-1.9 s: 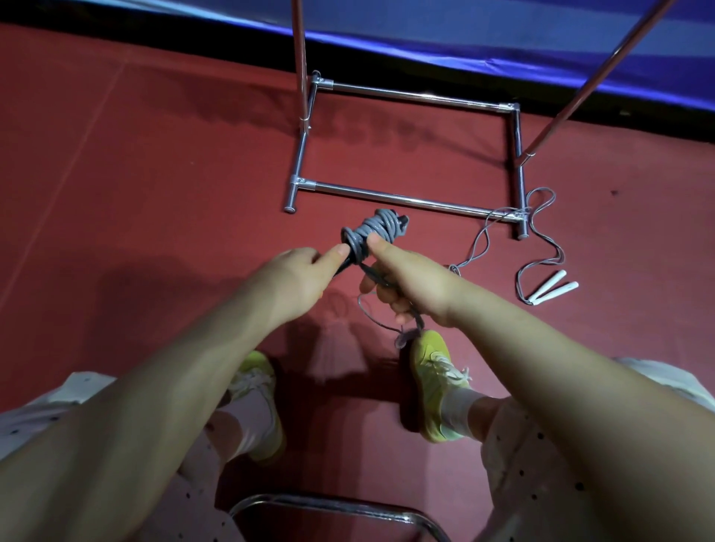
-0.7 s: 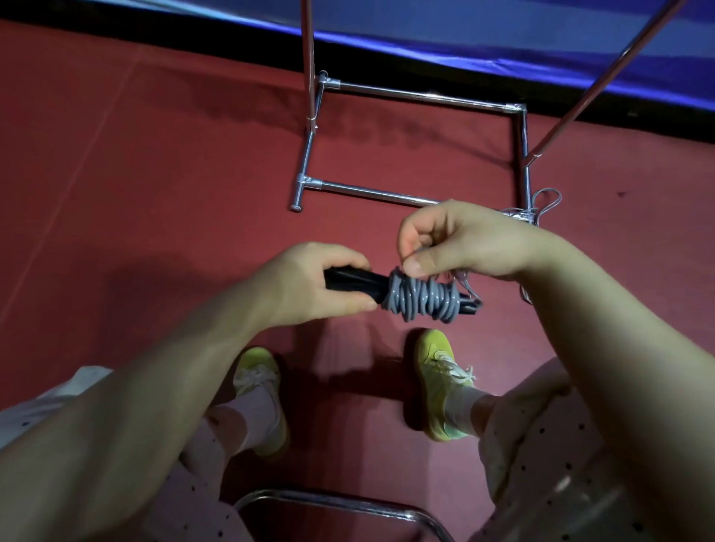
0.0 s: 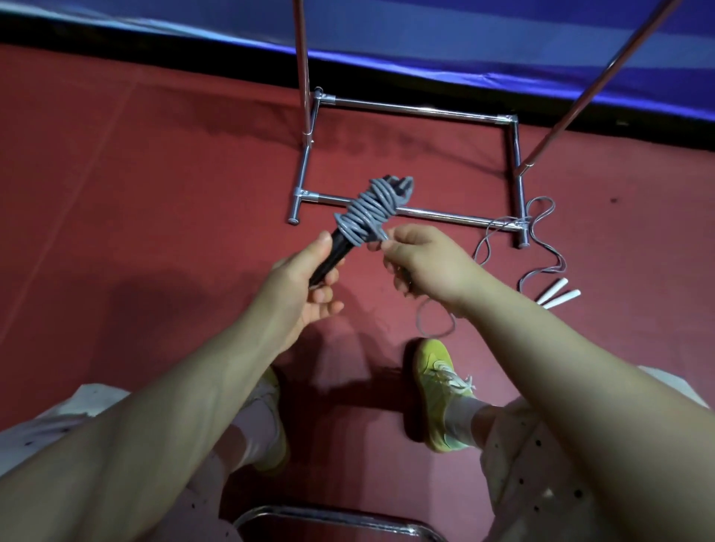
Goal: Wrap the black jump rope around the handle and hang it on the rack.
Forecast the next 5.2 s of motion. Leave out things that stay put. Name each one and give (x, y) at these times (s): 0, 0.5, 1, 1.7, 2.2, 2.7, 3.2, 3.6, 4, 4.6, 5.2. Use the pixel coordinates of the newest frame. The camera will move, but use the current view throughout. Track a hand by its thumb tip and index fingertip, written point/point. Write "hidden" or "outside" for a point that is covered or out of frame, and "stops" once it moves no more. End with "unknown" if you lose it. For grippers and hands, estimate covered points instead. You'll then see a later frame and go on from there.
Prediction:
black-handled jump rope with gray cord: (362, 220) (363, 269) (399, 275) (378, 232) (374, 241) (390, 242) (362, 242) (361, 249) (362, 250) (364, 260) (336, 242)
left hand: (330, 233)/(348, 260) (345, 274)/(333, 278) (353, 278)/(368, 296) (341, 229)/(374, 290) (346, 241)/(339, 290) (357, 231)/(389, 292) (342, 218)/(374, 293) (369, 252)/(361, 292) (345, 233)/(371, 275) (363, 256)/(373, 276) (321, 230)/(351, 251)
right hand: (384, 243)/(376, 252) (379, 266)/(382, 266) (416, 207)/(394, 247) (393, 198)/(374, 231) (389, 225)/(365, 271) (398, 200)/(390, 249) (373, 214)/(387, 274) (379, 221)/(383, 277) (383, 223)/(389, 253) (383, 236)/(376, 269) (392, 256)/(372, 241)

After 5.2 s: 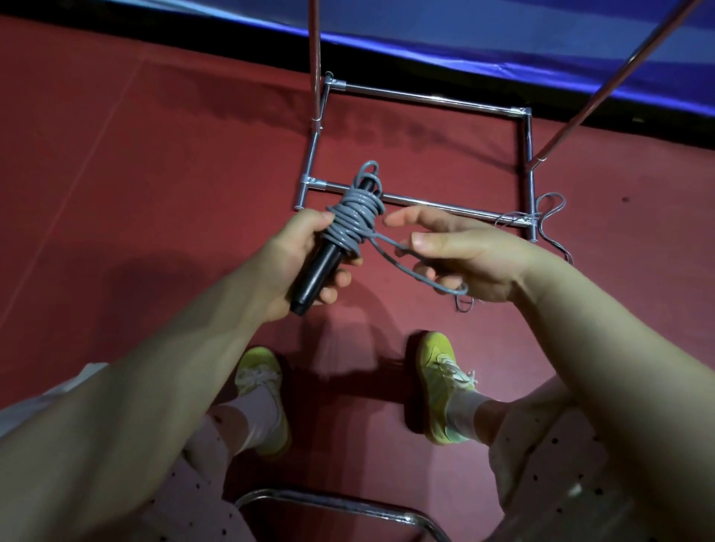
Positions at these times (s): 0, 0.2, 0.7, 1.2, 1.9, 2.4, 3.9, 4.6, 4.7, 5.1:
black-handled jump rope with gray cord: (347, 228) (335, 223) (340, 223) (349, 233) (337, 249) (361, 253) (361, 273) (364, 298) (363, 303) (367, 288)
left hand: (332, 215)/(362, 239) (320, 210)/(354, 235) (326, 197)/(368, 229) (338, 214)/(359, 242) (365, 259)/(355, 232) (376, 266)/(370, 228) (385, 277)/(374, 228) (398, 308)/(396, 251) (396, 315)/(396, 258) (395, 289)/(389, 226)
right hand: (405, 244)/(384, 228) (409, 251)/(400, 242) (407, 290)/(421, 288) (461, 173)/(442, 181) (391, 201)/(370, 203) (416, 208)/(395, 206) (384, 234)/(391, 241) (381, 256)/(397, 261) (377, 261)/(395, 266) (382, 231)/(382, 246)

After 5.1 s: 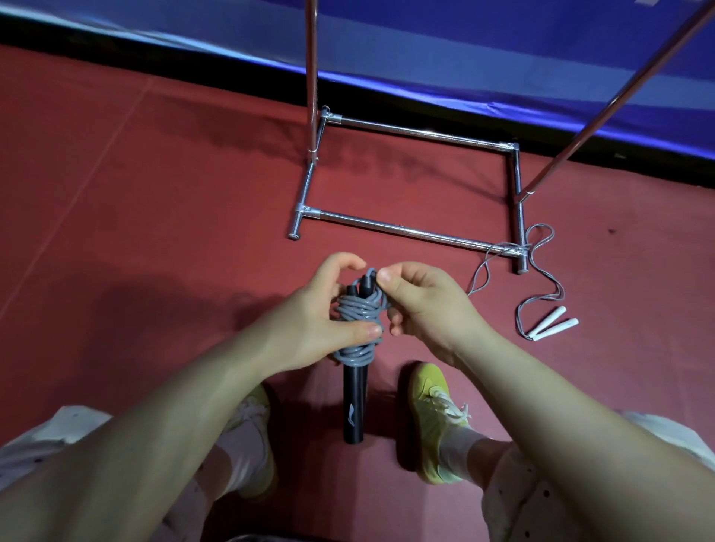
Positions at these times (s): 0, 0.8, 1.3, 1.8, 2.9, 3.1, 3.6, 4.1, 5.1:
black-handled jump rope with gray cord: (357, 330) (357, 302) (369, 304) (371, 317) (413, 319) (481, 281) hidden hidden outside
left hand: (385, 333)/(380, 269) (385, 302)/(381, 252) (388, 312)/(388, 255) (387, 316)/(390, 282) (449, 315)/(440, 295) (543, 290)/(531, 247) unknown
right hand: (373, 270)/(373, 286) (384, 258)/(386, 261) (402, 254)/(392, 253) (405, 262)/(370, 259) (442, 219)/(460, 245) (541, 148)/(553, 178) unknown

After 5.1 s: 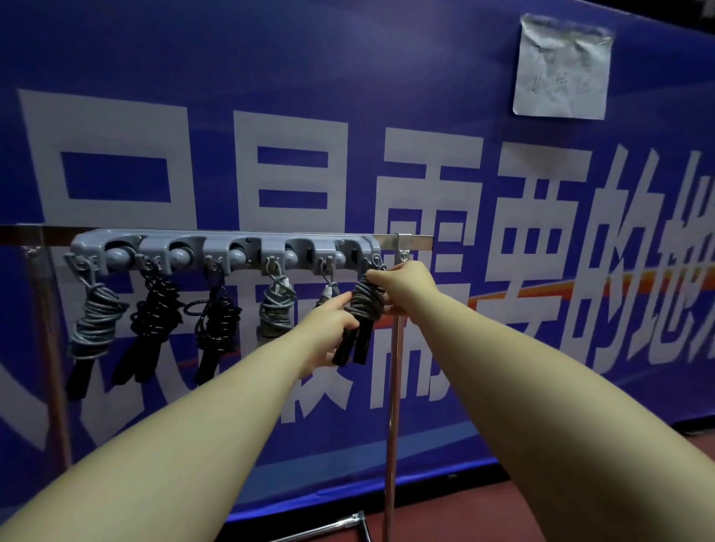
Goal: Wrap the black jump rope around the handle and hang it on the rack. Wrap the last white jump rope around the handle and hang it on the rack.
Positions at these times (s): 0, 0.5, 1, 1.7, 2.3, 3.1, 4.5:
black-handled jump rope with gray cord: (364, 306) (362, 307) (369, 323) stops
left hand: (351, 326)/(358, 290) (350, 326)/(356, 290) (347, 375)/(348, 353) outside outside outside unknown
right hand: (365, 272)/(375, 286) (365, 268)/(369, 261) (379, 357)/(384, 347) outside outside outside unknown

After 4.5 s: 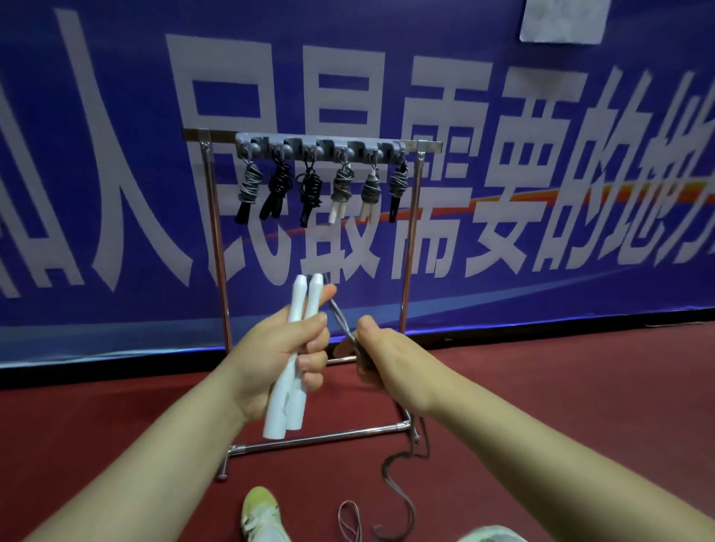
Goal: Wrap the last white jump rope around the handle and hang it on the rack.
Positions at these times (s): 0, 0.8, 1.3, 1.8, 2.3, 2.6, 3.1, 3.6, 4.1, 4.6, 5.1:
white-handled jump rope with gray cord: (298, 341) (305, 408) (298, 413) (284, 395) (283, 396) (279, 396) (308, 398) (284, 396) (281, 378) (302, 371) (315, 376)
left hand: (334, 312)/(339, 288) (329, 455)/(360, 426) (303, 419)/(331, 407) (309, 378)/(317, 364) (308, 360)/(318, 367) (307, 369)/(312, 377) (344, 400)/(339, 407) (305, 374)/(311, 386) (310, 366)/(313, 371) (312, 388)/(307, 403) (326, 410)/(292, 397)
right hand: (349, 317)/(371, 365) (313, 349)/(325, 359) (316, 329)/(305, 378) (309, 350)/(334, 380) (328, 335)/(345, 397) (349, 359)/(337, 360) (303, 345)/(309, 349) (309, 335)/(298, 373) (310, 332)/(322, 385) (339, 331)/(324, 378) (324, 348)/(342, 379)

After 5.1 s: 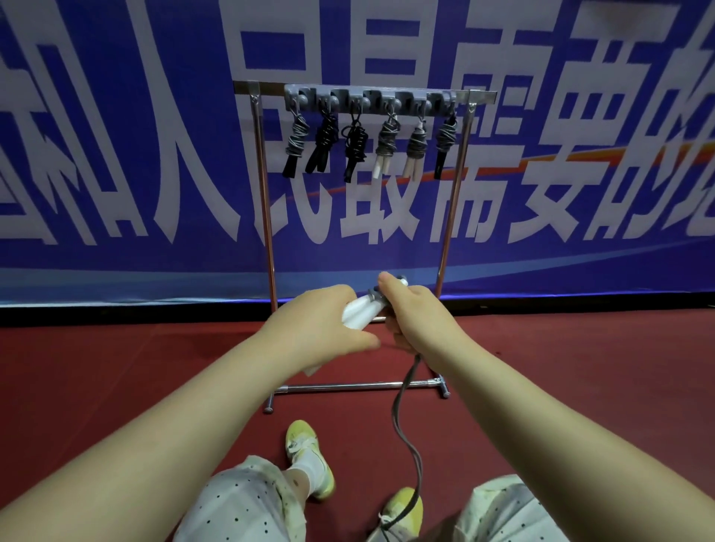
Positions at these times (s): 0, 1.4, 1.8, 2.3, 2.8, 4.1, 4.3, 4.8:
white-handled jump rope with gray cord: (362, 311) (394, 298) (372, 291) (370, 284) (380, 321) (376, 342) (379, 340) (354, 347)
left hand: (375, 334)/(345, 321) (386, 299)/(394, 332) (356, 280)/(384, 335) (358, 295)/(335, 311) (338, 307)/(394, 373) (375, 392)/(374, 387) (340, 336)/(404, 404) (332, 340)/(364, 396)
right hand: (375, 280)/(391, 308) (398, 255)/(390, 290) (390, 248)/(385, 305) (397, 250)/(372, 302) (393, 278)/(397, 312) (383, 308)/(369, 347) (395, 305)/(375, 331) (370, 314)/(386, 367)

